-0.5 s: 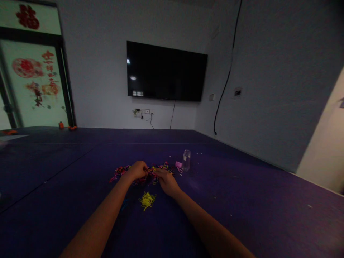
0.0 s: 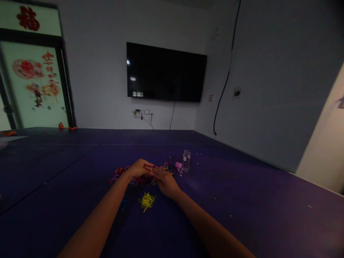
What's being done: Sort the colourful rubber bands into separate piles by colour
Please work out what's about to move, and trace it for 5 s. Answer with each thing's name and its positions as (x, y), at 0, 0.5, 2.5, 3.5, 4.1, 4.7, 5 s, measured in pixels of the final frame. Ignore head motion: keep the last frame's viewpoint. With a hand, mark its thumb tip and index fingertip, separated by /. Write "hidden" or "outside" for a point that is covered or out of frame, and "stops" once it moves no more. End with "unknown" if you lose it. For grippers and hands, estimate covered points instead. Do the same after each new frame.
yellow rubber band: (151, 170) (151, 170) hidden (160, 204) stops
right hand: (157, 180)/(146, 172) (161, 177)/(152, 173) (172, 176)/(165, 176) (172, 177)/(164, 168) (165, 176)/(160, 173) (163, 179)/(155, 170) (163, 176)/(156, 171)

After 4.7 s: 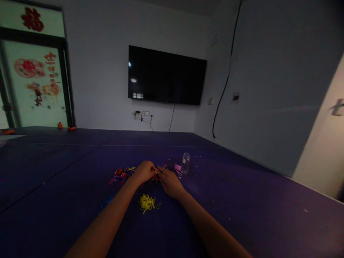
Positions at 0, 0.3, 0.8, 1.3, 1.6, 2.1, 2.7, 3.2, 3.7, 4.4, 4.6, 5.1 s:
yellow rubber band: (156, 170) (152, 171) (142, 188) hidden hidden hidden hidden hidden hidden hidden hidden hidden
yellow rubber band: hidden hidden hidden hidden (171, 177) (163, 176) hidden hidden hidden hidden hidden hidden
yellow rubber band: hidden hidden hidden hidden hidden hidden hidden hidden hidden (159, 181) (156, 188) hidden
left hand: (155, 173)/(154, 174) (149, 173)/(150, 175) (139, 189)/(140, 190) (139, 174)/(140, 175) (141, 172)/(140, 173) (142, 173)/(141, 175) (170, 228)/(171, 223) (170, 233)/(165, 213) (170, 231)/(167, 213) (169, 234)/(169, 218) stops
right hand: (162, 181)/(154, 172) (163, 179)/(156, 173) (173, 173)/(169, 172) (176, 177)/(172, 180) (175, 177)/(171, 180) (168, 178)/(162, 182) (168, 177)/(163, 180) (168, 163)/(165, 172) (164, 167)/(162, 177) (165, 169)/(158, 183) (164, 173)/(157, 189) (168, 171)/(165, 179)

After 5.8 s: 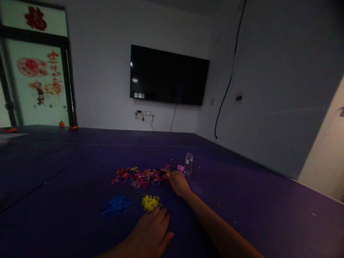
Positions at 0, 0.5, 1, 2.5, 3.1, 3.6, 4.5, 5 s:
right hand: (167, 174)/(167, 181) (166, 175)/(166, 182) (167, 173)/(166, 180) (168, 171)/(165, 177) (163, 176)/(151, 194) (172, 170)/(165, 173) stops

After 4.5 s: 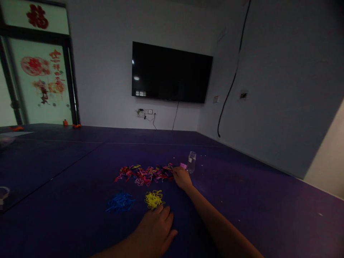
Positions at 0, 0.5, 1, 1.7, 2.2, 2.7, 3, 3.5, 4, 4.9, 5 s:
right hand: (174, 172)/(170, 172) (173, 172)/(169, 172) (172, 170)/(167, 169) (169, 170)/(166, 173) (169, 171)/(166, 175) (169, 170)/(165, 170) (169, 170)/(164, 165) (172, 167)/(167, 163) (173, 169)/(171, 173) (175, 164)/(170, 168) (175, 165)/(170, 168)

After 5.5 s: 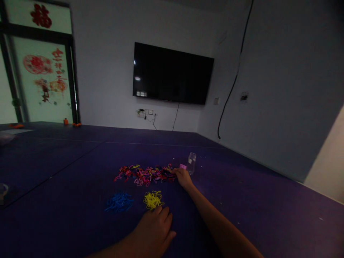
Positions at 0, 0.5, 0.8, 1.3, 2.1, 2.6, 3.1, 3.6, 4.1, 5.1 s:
left hand: (174, 233)/(174, 221) (174, 234)/(174, 221) (174, 234)/(174, 222) (175, 233)/(174, 220) (173, 236)/(167, 227) (174, 236)/(166, 228) (176, 242)/(171, 233) (178, 243)/(175, 233) stops
right hand: (175, 169)/(170, 175) (174, 168)/(170, 174) (174, 168)/(171, 175) (174, 167)/(173, 176) (159, 177)/(156, 190) (158, 178)/(154, 191) (162, 174)/(157, 181) (172, 167)/(170, 173) (172, 167)/(169, 173) (170, 169)/(168, 171)

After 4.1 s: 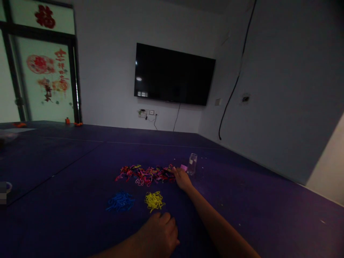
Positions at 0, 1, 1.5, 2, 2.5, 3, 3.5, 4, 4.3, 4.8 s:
yellow rubber band: hidden hidden hidden hidden hidden hidden (169, 165) (157, 192) hidden hidden
right hand: (173, 167)/(170, 173) (171, 170)/(169, 172) (173, 168)/(170, 172) (172, 167)/(172, 173) (172, 167)/(172, 173) (169, 169)/(167, 170) (174, 162)/(167, 164) (160, 172)/(159, 188) (166, 161)/(161, 173) (168, 168)/(166, 169)

